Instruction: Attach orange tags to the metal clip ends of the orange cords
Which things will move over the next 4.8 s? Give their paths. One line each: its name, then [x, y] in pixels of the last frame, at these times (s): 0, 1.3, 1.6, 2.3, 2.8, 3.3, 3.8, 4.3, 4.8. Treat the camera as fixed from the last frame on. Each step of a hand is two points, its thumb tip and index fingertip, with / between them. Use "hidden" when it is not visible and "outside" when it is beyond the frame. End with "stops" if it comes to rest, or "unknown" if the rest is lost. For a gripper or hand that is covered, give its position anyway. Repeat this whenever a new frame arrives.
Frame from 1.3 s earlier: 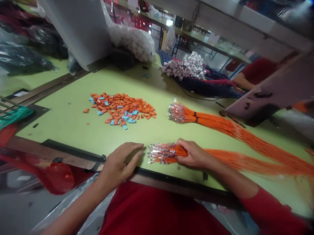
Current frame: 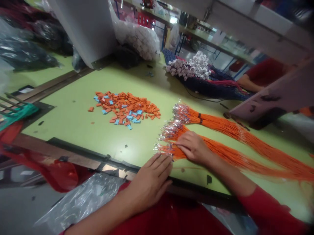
loose bundle of orange cords with metal clips: [213, 150] [174, 150] stops
handful of blue tags: [132, 118] [132, 118] [132, 118] [132, 118] [130, 118] [116, 135] [122, 134] [114, 139] [114, 142]
left hand: [169, 180]/[175, 167] [117, 117]/[120, 108] [128, 106]/[136, 103] [128, 127]/[130, 130] [123, 131]/[124, 132] [117, 131]/[121, 127] [121, 127]/[121, 124] [115, 132]/[117, 127] [115, 135]/[116, 129]
right hand: [180, 147]/[174, 147] [168, 162]/[164, 164] [168, 161]/[164, 163] [167, 163]/[164, 164] [137, 126]/[130, 117] [133, 124]/[133, 124] [132, 113]/[127, 113] [138, 117]/[134, 116] [135, 120]/[134, 119]

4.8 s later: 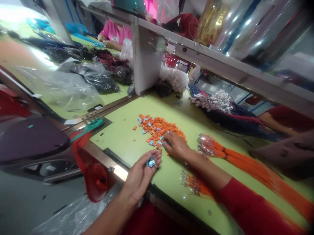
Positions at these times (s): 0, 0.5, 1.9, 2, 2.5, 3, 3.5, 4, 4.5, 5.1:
handful of blue tags: [151, 163] [154, 162] [158, 156] [157, 155] [149, 156] [144, 154] [147, 154] [136, 156] [135, 156] [129, 142]
left hand: [151, 156]/[155, 151] [155, 155]/[158, 151] [156, 151]/[160, 148] [155, 149]/[158, 147] [147, 150]/[151, 146] [142, 149]/[146, 145] [145, 148]/[148, 144] [135, 150]/[137, 146] [134, 151]/[137, 146] [129, 137]/[131, 132]
right hand: [165, 143]/[164, 142] [170, 141]/[168, 141] [168, 137]/[166, 139] [163, 142]/[161, 144] [161, 130]/[160, 131] [165, 142]/[162, 142] [152, 146]/[151, 145] [157, 146]/[157, 145] [152, 145]/[150, 145] [153, 145]/[150, 148]

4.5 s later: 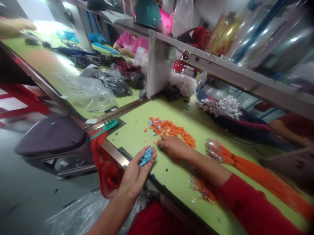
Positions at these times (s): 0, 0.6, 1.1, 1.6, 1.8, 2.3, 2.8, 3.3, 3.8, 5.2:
handful of blue tags: [146, 157] [140, 143] [173, 111] [186, 110] stops
small bunch of blue tags: hidden [155, 124] [155, 124] [155, 124] [155, 124] [155, 124] [154, 125] [151, 130] [151, 132] [144, 125]
left hand: [145, 151]/[149, 147] [142, 138]/[144, 133] [173, 100]/[173, 102] [190, 96]/[189, 99] [182, 96]/[178, 99] [149, 136]/[155, 134] [154, 129]/[153, 131] [150, 124]/[147, 126] [150, 136]/[153, 132] [147, 119]/[146, 123]
right hand: [162, 147]/[160, 147] [163, 147]/[160, 150] [186, 111]/[186, 112] [190, 111]/[189, 111] [188, 119]/[186, 117] [161, 127]/[158, 128] [163, 122]/[163, 123] [170, 122]/[170, 125] [165, 131]/[163, 131] [158, 126]/[159, 128]

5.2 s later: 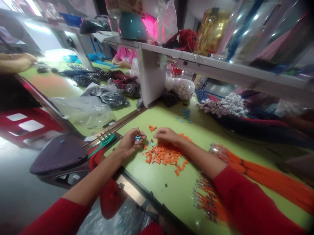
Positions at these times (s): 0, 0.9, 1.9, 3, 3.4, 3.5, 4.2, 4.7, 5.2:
loose bundle of orange cords with metal clips: [218, 204] [218, 204] [218, 204] [218, 204] [218, 204] [218, 204] outside outside outside
pile of orange tags: [167, 154] [167, 154] [166, 163] [166, 160] stops
small bunch of blue tags: [138, 138] [181, 116] [188, 120] hidden hidden hidden hidden hidden hidden
left hand: [142, 130]/[142, 134] [178, 110]/[178, 110] [160, 191]/[159, 150] [201, 225]/[203, 197] [198, 211]/[198, 210] [197, 211]/[196, 213] [192, 217]/[194, 198] [199, 202]/[201, 203] [199, 194]/[198, 197]
right hand: [154, 136]/[157, 138] [190, 115]/[188, 114] [186, 143]/[185, 138] [221, 226]/[217, 212] [212, 226]/[203, 203] [212, 222]/[201, 203] [211, 218]/[207, 216] [225, 204]/[227, 205] [219, 207]/[219, 210]

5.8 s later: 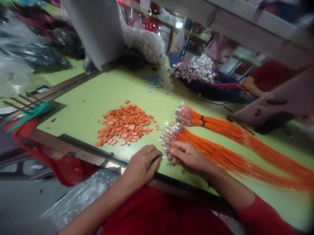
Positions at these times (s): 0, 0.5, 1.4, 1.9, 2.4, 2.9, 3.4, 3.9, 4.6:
loose bundle of orange cords with metal clips: [218, 155] [219, 156] [216, 155] [210, 154] [213, 154] [215, 156] [218, 154] stops
orange tag: hidden hidden hidden hidden hidden hidden [159, 152] [162, 155] [164, 156]
left hand: [160, 156]/[164, 158] [157, 162]/[162, 162] [160, 160]/[162, 159] [138, 146]/[140, 143] [144, 153]/[141, 155] [142, 156]/[147, 159] [158, 156]/[158, 155] [160, 157]/[162, 155] [163, 157]/[166, 157]
right hand: [169, 148]/[170, 156] [169, 149]/[172, 155] [166, 156]/[166, 158] [166, 157]/[170, 161] [168, 156]/[171, 160] [167, 157]/[171, 160] [167, 155]/[169, 158] [169, 157]/[169, 160] [170, 158]/[170, 162]

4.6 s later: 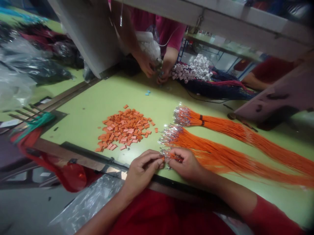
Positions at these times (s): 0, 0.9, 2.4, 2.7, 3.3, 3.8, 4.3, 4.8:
orange tag: [163, 159] [159, 165] [159, 165] [159, 165] hidden hidden hidden hidden
orange tag: [156, 130] [156, 130] [156, 130] [157, 135] [159, 146] [161, 155] stops
left hand: [162, 161]/[165, 160] [156, 143]/[159, 136] [156, 152]/[160, 149] [154, 128]/[158, 129] [160, 145]/[161, 142] [162, 153]/[161, 151] [163, 154]/[161, 155] [163, 154]/[161, 155]
right hand: [169, 161]/[170, 165] [168, 150]/[168, 152] [164, 154]/[166, 157] [165, 151]/[165, 153] [166, 151]/[166, 153] [166, 154]/[168, 158] [166, 156]/[170, 159] [167, 158]/[170, 161]

